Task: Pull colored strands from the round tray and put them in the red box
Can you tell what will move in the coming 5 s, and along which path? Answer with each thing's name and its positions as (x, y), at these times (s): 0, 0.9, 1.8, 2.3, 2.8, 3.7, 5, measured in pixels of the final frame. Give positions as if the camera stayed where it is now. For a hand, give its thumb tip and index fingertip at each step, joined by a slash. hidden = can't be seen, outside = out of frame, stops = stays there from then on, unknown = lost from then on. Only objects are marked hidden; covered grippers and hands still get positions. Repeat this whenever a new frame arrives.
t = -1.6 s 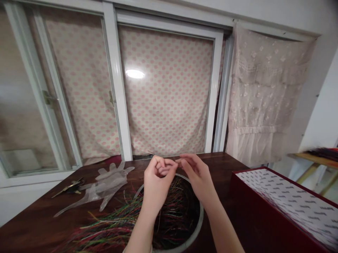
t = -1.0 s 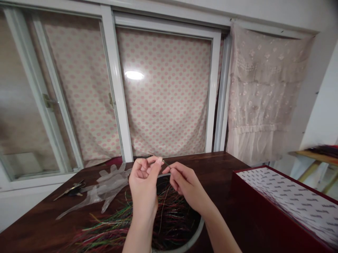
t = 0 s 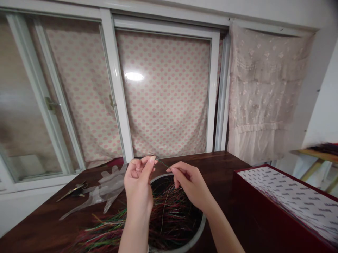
thin green strand: (163, 162) (156, 166) (259, 182) hidden hidden hidden hidden
thin green strand: hidden hidden hidden hidden hidden (150, 184) (177, 174)
left hand: (155, 159)/(143, 169) (135, 158)/(124, 172) (136, 165)/(132, 163) unknown
right hand: (174, 168)/(167, 174) (175, 170)/(165, 171) (260, 185)/(253, 184) unknown

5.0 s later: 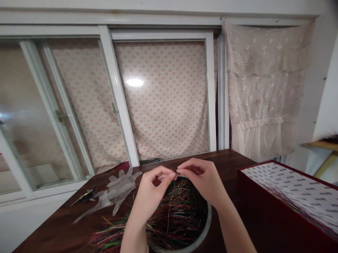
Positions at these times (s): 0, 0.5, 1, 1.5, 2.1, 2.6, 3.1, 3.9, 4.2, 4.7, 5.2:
thin green strand: (176, 174) (176, 178) (179, 176) (178, 173) (174, 169) (174, 167) (176, 168) (177, 166) (177, 165) (177, 165) (177, 168)
left hand: (176, 174)/(176, 179) (179, 177)/(180, 180) (177, 175)/(183, 178) (178, 175)/(180, 181) (174, 170)/(179, 174) (174, 170)/(179, 173) (174, 171)/(178, 173) (173, 173)/(177, 169) (173, 174)/(177, 169) (173, 173)/(178, 169) (175, 172)/(178, 172)
right hand: (181, 170)/(178, 170) (182, 173)/(174, 169) (185, 173)/(181, 176) (185, 169)/(180, 170) (180, 166)/(178, 162) (181, 165)/(178, 163) (181, 165)/(177, 165) (184, 164)/(183, 169) stops

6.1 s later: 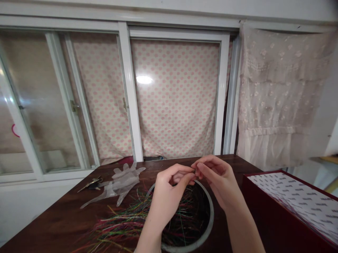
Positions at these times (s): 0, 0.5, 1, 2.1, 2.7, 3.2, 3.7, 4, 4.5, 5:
thin green strand: (194, 173) (193, 172) (190, 170) (188, 167) (188, 170) (188, 171) (188, 173) (187, 175) (186, 172) (185, 169)
left hand: (194, 173)/(197, 172) (194, 174)/(192, 171) (190, 170)/(189, 171) (188, 165)/(188, 170) (189, 172)/(191, 172) (188, 173)/(191, 170) (189, 174)/(191, 174) (187, 176)/(190, 183) (184, 174)/(188, 175) (180, 166)/(185, 163)
right hand: (198, 165)/(198, 166) (196, 163)/(197, 164) (191, 166)/(189, 165) (189, 166)/(190, 168) (189, 171)/(188, 169) (190, 171)/(188, 172) (190, 172)/(188, 172) (190, 175)/(188, 174) (190, 171)/(189, 177) (193, 167)/(190, 175)

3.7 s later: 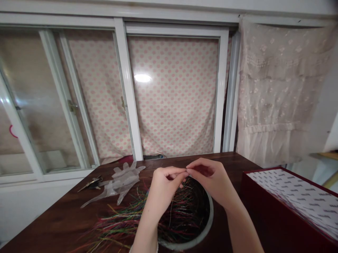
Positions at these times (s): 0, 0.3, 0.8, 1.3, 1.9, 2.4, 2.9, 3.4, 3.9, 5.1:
thin green strand: (186, 171) (186, 173) (185, 171) (183, 167) (181, 163) (177, 175) (165, 181) (162, 196) (178, 186) (188, 171)
left hand: (188, 172)/(190, 173) (185, 175)/(189, 181) (182, 173)/(186, 173) (179, 165)/(183, 161) (179, 163)/(171, 162) (176, 177)/(173, 171) (173, 185)/(171, 181) (177, 193)/(176, 192) (183, 188)/(186, 184) (181, 174)/(193, 171)
right hand: (188, 170)/(186, 170) (189, 173)/(187, 172) (189, 170)/(188, 175) (191, 166)/(189, 174) (193, 162)/(193, 172) (188, 174)/(190, 183) (185, 178)/(186, 186) (187, 179)/(187, 186) (187, 173)/(185, 181) (197, 165)/(193, 171)

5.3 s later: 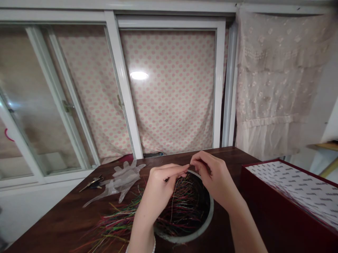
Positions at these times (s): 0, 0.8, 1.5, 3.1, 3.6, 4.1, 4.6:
thin green strand: (187, 167) (178, 166) (160, 162) hidden hidden hidden hidden
left hand: (178, 170)/(192, 164) (181, 160)/(180, 156) (152, 156)/(148, 151) (150, 184)/(150, 181) (156, 185)/(155, 187) (156, 190)/(155, 188) (156, 183)/(155, 184)
right hand: (196, 161)/(193, 169) (187, 162)/(182, 156) (170, 172)/(164, 172) unknown

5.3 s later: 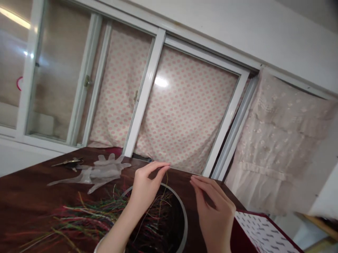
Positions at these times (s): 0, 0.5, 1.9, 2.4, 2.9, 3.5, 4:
thin yellow strand: (167, 179) (183, 182) (200, 172) (192, 184) (191, 185) (177, 194) (187, 187)
left hand: (167, 167)/(170, 167) (181, 182)/(186, 183) (174, 178)/(179, 166) (187, 186)/(193, 186) (189, 187)/(190, 188) (184, 190)/(186, 193) (184, 189)/(185, 191)
right hand: (199, 184)/(193, 182) (191, 187)/(186, 179) (230, 183)/(228, 180) (199, 185)/(198, 183) (202, 183)/(198, 180) (197, 188)/(188, 188) (196, 186)/(190, 187)

